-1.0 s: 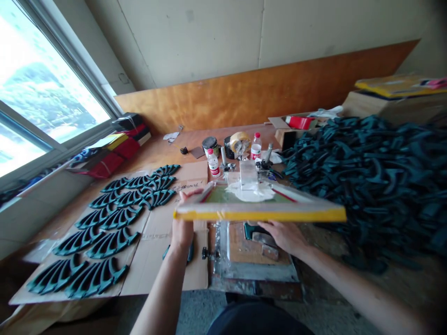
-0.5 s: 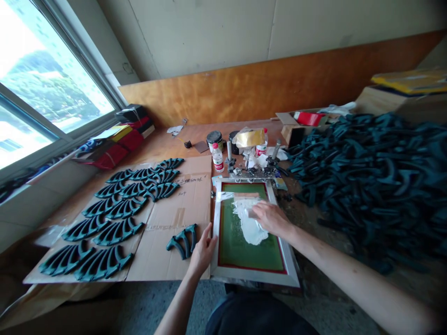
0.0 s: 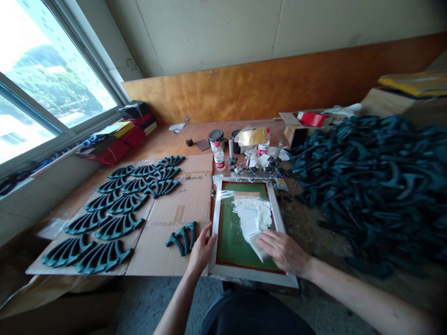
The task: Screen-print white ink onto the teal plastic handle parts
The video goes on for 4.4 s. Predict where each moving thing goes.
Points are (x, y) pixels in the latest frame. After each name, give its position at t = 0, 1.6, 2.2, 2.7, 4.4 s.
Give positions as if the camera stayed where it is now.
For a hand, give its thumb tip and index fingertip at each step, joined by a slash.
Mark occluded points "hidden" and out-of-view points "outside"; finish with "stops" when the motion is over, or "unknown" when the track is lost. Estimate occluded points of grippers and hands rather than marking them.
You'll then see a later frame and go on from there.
screen printing frame with green mesh: (249, 229) (249, 229) (268, 171) (255, 161) (255, 161)
small ink squeegee: (258, 244) hidden (258, 157) (244, 202) hidden
teal plastic handle: hidden (313, 218) (258, 226) hidden (234, 236)
left hand: (215, 233)/(212, 224) (175, 246)/(178, 256) (188, 172)/(209, 175) (215, 231)/(210, 221) (235, 235)/(239, 241)
right hand: (263, 240)/(255, 238) (301, 217)/(307, 217) (274, 228)/(266, 221) (257, 210)/(253, 209) (256, 238)/(257, 238)

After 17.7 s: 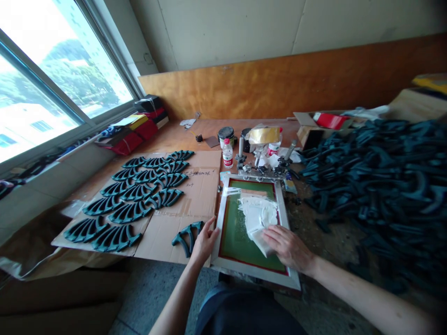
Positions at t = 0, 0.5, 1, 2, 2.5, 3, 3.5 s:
screen printing frame with green mesh: (253, 226) (267, 206) (283, 158) (283, 158) (255, 226) stops
small ink squeegee: (263, 241) (262, 176) (262, 176) (262, 176) (262, 176) (267, 228) (250, 197)
teal plastic handle: hidden hidden (248, 224) (202, 237) (175, 245) stops
left hand: (219, 228)/(215, 219) (203, 190)/(216, 194) (248, 222)/(253, 230) (195, 175)/(205, 172) (218, 222)/(216, 215) (218, 226)/(217, 220) (218, 224)/(216, 215)
right hand: (272, 236)/(259, 235) (285, 181)/(284, 175) (259, 227)/(259, 230) (268, 228)/(255, 223) (274, 196)/(277, 180) (271, 230)/(267, 235) (260, 207)/(254, 196)

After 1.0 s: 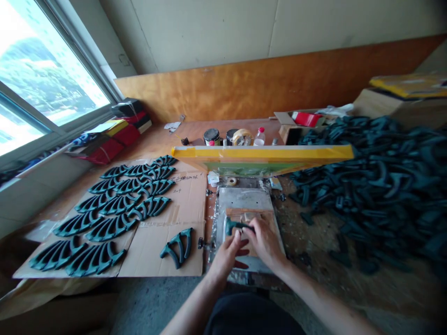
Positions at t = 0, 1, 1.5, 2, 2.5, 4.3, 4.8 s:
screen printing frame with green mesh: (257, 160) (257, 160) (243, 227) (242, 228) (241, 228) (243, 161) (243, 161)
small ink squeegee: (247, 176) (247, 176) (247, 176) (255, 228) (236, 199) hidden hidden
teal plastic handle: (170, 253) (170, 253) (170, 253) (170, 253) (170, 253) (170, 253) (163, 245)
teal plastic handle: (237, 226) (190, 246) (161, 259) (161, 259) (161, 259) (161, 259) (158, 245)
teal plastic handle: hidden (248, 225) hidden hidden hidden (157, 264) (149, 251)
left hand: (235, 225)/(242, 232) (178, 182)/(189, 178) (205, 228)/(204, 220) (208, 232)/(207, 225) (207, 230)/(204, 221) (164, 259)/(158, 269) (187, 247)/(178, 240)
right hand: (247, 228)/(248, 231) (256, 228)/(244, 224) (260, 195)/(261, 180) (259, 229)/(255, 235) (247, 208)/(241, 198) unknown

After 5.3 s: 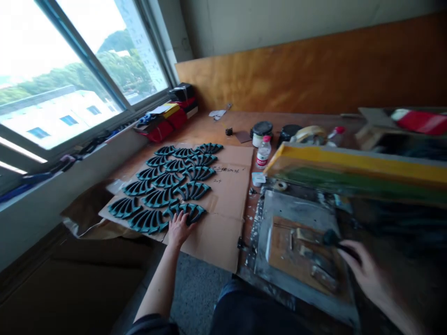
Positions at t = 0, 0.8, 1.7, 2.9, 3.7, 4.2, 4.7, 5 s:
screen printing frame with green mesh: (353, 175) (340, 246) (305, 249) (305, 249) (397, 179) (361, 273) (442, 186) (442, 186)
small ink squeegee: hidden (335, 195) (323, 265) hidden hidden (312, 211) (320, 264) (314, 266)
teal plastic handle: (339, 244) hidden hidden (276, 250) (228, 235) stops
left hand: (194, 224)/(188, 214) (260, 203)/(265, 207) (257, 229)/(252, 220) (275, 243)/(277, 255) (268, 164)/(273, 169) (261, 231)/(255, 221) (255, 232)/(252, 221) (256, 233)/(250, 221)
right hand: (341, 251)/(334, 244) (371, 246)/(356, 235) (329, 266)/(312, 261) (327, 271)/(321, 268) (330, 255)/(312, 243) (364, 237)/(353, 222) (333, 268)/(324, 271) (330, 268)/(311, 261)

